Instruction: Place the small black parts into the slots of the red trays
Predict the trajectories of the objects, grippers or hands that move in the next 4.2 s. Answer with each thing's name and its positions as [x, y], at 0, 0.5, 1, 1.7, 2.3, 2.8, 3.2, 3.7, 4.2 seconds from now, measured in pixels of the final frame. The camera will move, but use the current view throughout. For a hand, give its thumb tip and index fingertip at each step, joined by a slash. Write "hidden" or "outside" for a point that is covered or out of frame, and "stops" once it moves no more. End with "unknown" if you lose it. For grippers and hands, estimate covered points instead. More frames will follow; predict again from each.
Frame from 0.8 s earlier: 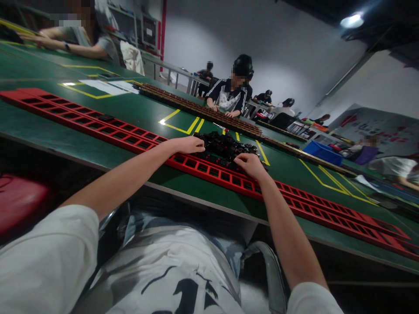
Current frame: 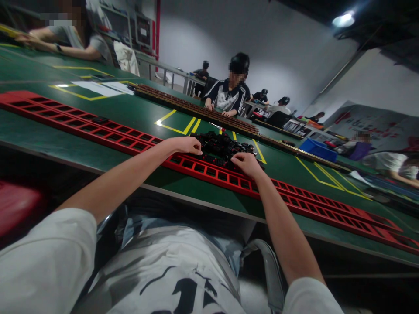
long red slotted tray: [215, 166] [215, 166] [206, 165] [202, 155] [230, 163] stops
left hand: [201, 155]/[196, 155] [201, 151]/[199, 153] [184, 157]/[186, 151] [157, 145]/[155, 135] [192, 159]/[188, 149] [195, 160]/[190, 152] [200, 140]/[199, 138] [203, 147]/[206, 146] [204, 136]/[206, 138]
right hand: [232, 159]/[231, 163] [232, 159]/[231, 163] [224, 170]/[221, 161] [237, 170]/[233, 156] [275, 168]/[273, 161] [255, 158]/[259, 159] [240, 152]/[245, 153] [237, 151]/[237, 150] [238, 150]/[237, 149]

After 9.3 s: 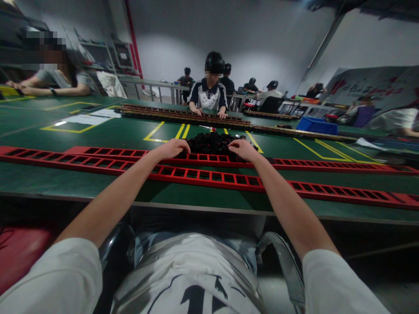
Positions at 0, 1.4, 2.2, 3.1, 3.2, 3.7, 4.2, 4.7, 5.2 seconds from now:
left hand: [182, 150]/[189, 154] [184, 148]/[191, 150] [185, 148]/[191, 150] [185, 151]/[190, 154] [186, 151]/[189, 155] [187, 153]/[185, 156] [185, 154]/[187, 154] [185, 157]/[185, 155] [186, 158]/[186, 154]
right hand: [230, 148]/[228, 148] [229, 148]/[227, 148] [230, 148]/[228, 148] [229, 148]/[227, 148] [229, 148]/[227, 148] [229, 148]/[227, 148] [229, 149]/[227, 149] [228, 149]/[227, 149] [206, 142]/[201, 135]

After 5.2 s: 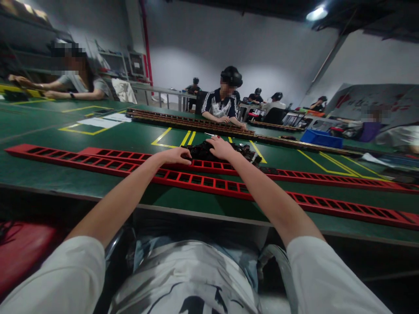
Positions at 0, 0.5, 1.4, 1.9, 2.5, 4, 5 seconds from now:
right hand: [211, 150]/[207, 143] [212, 154]/[209, 145] [208, 161]/[202, 149] [206, 161]/[201, 152] [205, 163]/[202, 155] [208, 156]/[202, 156] [205, 164]/[205, 160]

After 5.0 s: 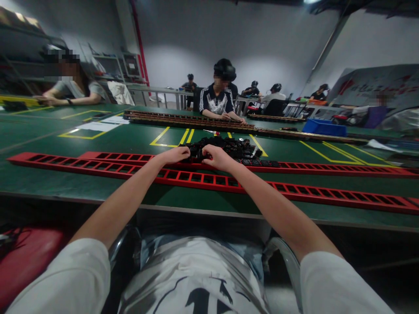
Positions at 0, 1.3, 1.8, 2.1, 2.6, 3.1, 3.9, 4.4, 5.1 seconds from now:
left hand: [190, 156]/[188, 158] [190, 156]/[188, 159] [190, 155]/[188, 158] [190, 156]/[189, 158] [190, 155]/[189, 158] [191, 154]/[195, 151] [190, 152]/[193, 149] [191, 152]/[192, 155] [187, 149]/[192, 141]
right hand: [204, 161]/[204, 157] [200, 161]/[195, 158] [200, 161]/[195, 157] [201, 162]/[195, 159] [205, 160]/[195, 160] [201, 162]/[192, 160] [208, 154]/[203, 155] stops

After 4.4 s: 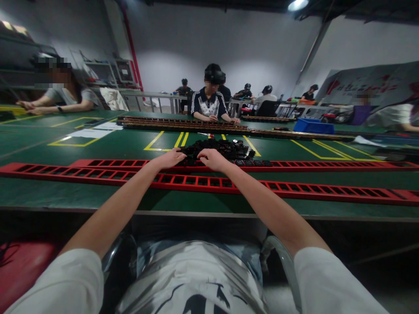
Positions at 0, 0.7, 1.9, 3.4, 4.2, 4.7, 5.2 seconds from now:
small black plastic part: hidden [179, 148] [197, 152] [198, 158] [200, 160] hidden hidden
left hand: [185, 155]/[186, 158] [181, 152]/[186, 144] [194, 157]/[196, 149] [200, 165]/[201, 159] [200, 160]/[200, 162] [195, 160]/[197, 162] [193, 162]/[191, 164]
right hand: [202, 158]/[196, 159] [201, 158]/[196, 159] [203, 159]/[197, 150] [202, 158]/[201, 158] [203, 159]/[200, 159] [202, 153]/[199, 154] [201, 162]/[198, 163]

